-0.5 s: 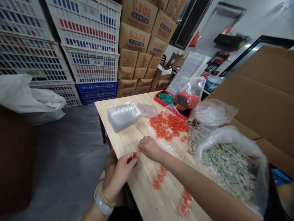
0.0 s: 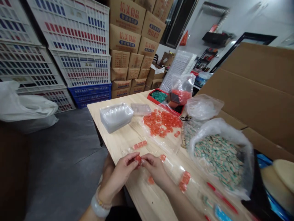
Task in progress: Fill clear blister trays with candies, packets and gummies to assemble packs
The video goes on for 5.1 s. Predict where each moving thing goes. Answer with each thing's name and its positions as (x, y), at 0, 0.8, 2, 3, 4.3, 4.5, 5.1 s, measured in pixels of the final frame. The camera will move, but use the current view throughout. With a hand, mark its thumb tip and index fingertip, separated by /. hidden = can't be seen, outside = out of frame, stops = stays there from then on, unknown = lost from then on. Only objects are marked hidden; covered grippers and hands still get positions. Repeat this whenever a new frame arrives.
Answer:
clear blister tray with orange candies: (184, 184) (184, 184) (184, 184) (184, 184) (184, 184) (184, 184) (192, 197)
small bunch of orange candies: (138, 160) (131, 147) hidden hidden hidden hidden hidden
left hand: (140, 161)/(140, 154) (131, 149)/(133, 149) (144, 152)/(146, 147) (126, 149)/(129, 145) (181, 220)/outside (178, 216)/(181, 217) (197, 213)/(197, 190)
right hand: (142, 160)/(139, 161) (143, 158)/(138, 156) (164, 149)/(159, 147) (132, 152)/(133, 151) outside outside outside/(210, 211)

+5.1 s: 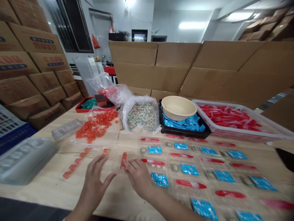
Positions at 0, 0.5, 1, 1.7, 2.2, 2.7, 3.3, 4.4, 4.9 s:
clear blister tray with orange candies: (76, 163) (76, 163) (76, 163) (76, 163) (76, 163) (76, 163) (76, 163) (199, 199) (193, 195)
clear blister tray with orange candies: (103, 160) (103, 160) (103, 160) (101, 178) (131, 156) (153, 168) (151, 165) stops
clear blister tray with orange candies: (124, 162) (153, 141) (151, 142) stops
left hand: (113, 172)/(108, 159) (146, 142)/(145, 143) (142, 145)/(142, 142) (97, 211)/(101, 202) (117, 171)/(113, 164) unknown
right hand: (127, 172)/(121, 163) (165, 139)/(163, 140) (162, 143)/(162, 138) (103, 200)/(100, 181) (140, 166)/(136, 163) (168, 175)/(168, 164) (155, 170)/(155, 164) (223, 204)/(222, 196) (216, 196)/(214, 195)

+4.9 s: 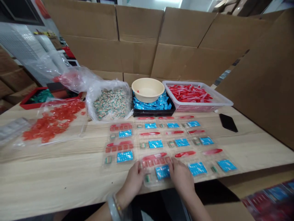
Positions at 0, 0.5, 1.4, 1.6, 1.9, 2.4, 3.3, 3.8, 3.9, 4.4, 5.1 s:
clear blister tray with orange candies: (156, 165) (152, 167) (118, 153) (122, 131) (121, 128) (118, 127) hidden hidden hidden hidden hidden
clear blister tray with orange candies: (119, 149) (119, 149) (117, 155) (121, 133) (120, 129) hidden hidden hidden hidden hidden hidden
clear pack with blue packet and red item: (158, 170) (154, 172) (116, 160) (120, 135) (119, 131) (115, 130) hidden hidden hidden hidden hidden
clear pack with blue packet and red item: (120, 155) (120, 155) (116, 162) (120, 137) (119, 133) (116, 133) hidden hidden hidden hidden hidden
clear blister tray: hidden hidden hidden hidden hidden hidden outside outside outside (5, 180) (15, 180)
left hand: (144, 167)/(145, 168) (140, 170)/(141, 172) (100, 148)/(104, 154) (106, 130)/(106, 139) unknown
right hand: (170, 161)/(171, 160) (164, 160)/(166, 157) (125, 143)/(127, 141) (125, 126)/(129, 129) (126, 121)/(130, 122) (115, 123)/(119, 123) outside outside outside outside outside

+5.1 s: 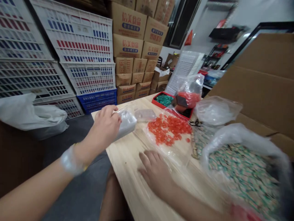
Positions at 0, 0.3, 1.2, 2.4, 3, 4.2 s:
clear blister tray: (158, 181) (198, 215) hidden hidden hidden outside
clear blister tray: (117, 120) (156, 198) outside stops
clear blister tray: hidden hidden (119, 119) (115, 119) (133, 154) (159, 201)
clear blister tray: hidden hidden hidden hidden (119, 119) (148, 162)
left hand: (122, 123)/(122, 124) (151, 187)/(152, 178) (121, 127)/(120, 121) (127, 138)/(128, 133) (118, 126)/(119, 122) outside
right hand: (139, 163)/(139, 151) outside/(177, 204) (126, 124)/(126, 125) (126, 126)/(124, 126) (126, 124)/(126, 125) outside

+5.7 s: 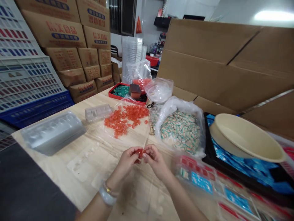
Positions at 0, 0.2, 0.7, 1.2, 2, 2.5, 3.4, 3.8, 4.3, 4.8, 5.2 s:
small bunch of orange candies: (140, 153) (147, 167) (159, 191) (155, 202) (154, 202) (181, 203) (164, 212) (163, 209) (175, 193) stops
left hand: (144, 154)/(144, 151) (150, 166)/(148, 162) (163, 195)/(163, 189) (156, 206)/(157, 199) (152, 202)/(159, 199) (179, 204)/(185, 202) (161, 217)/(171, 212) (161, 211)/(169, 207) (174, 194)/(178, 194) (175, 194)/(177, 196) (175, 196)/(180, 195)
right hand: (144, 154)/(144, 152) (154, 170)/(150, 168) (163, 194)/(159, 190) (159, 208)/(153, 204) (171, 186)/(166, 185) (191, 205)/(184, 197) (173, 189)/(169, 192) (179, 198)/(173, 193) (179, 197)/(171, 191) (183, 198)/(174, 196) (183, 197)/(175, 194)

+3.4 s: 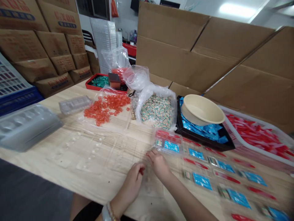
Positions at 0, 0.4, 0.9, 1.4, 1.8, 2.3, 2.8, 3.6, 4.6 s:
small bunch of orange candies: (142, 171) (141, 170) (150, 157) (151, 159) (152, 158) (154, 160) (148, 168) (151, 163) hidden
left hand: (139, 175)/(146, 170) (139, 171)/(146, 167) (149, 158)/(152, 158) (150, 158)/(152, 159) (150, 159)/(154, 158) (152, 159)/(156, 163) (152, 165)/(154, 164) (145, 183)/(150, 184) (109, 113)/(111, 115)
right hand: (149, 155)/(146, 158) (153, 160)/(150, 158) (154, 160)/(148, 158) (156, 160)/(150, 160) (157, 159)/(152, 159) (157, 161)/(152, 161) (151, 168)/(146, 162) (152, 165)/(148, 165) (116, 115)/(112, 116)

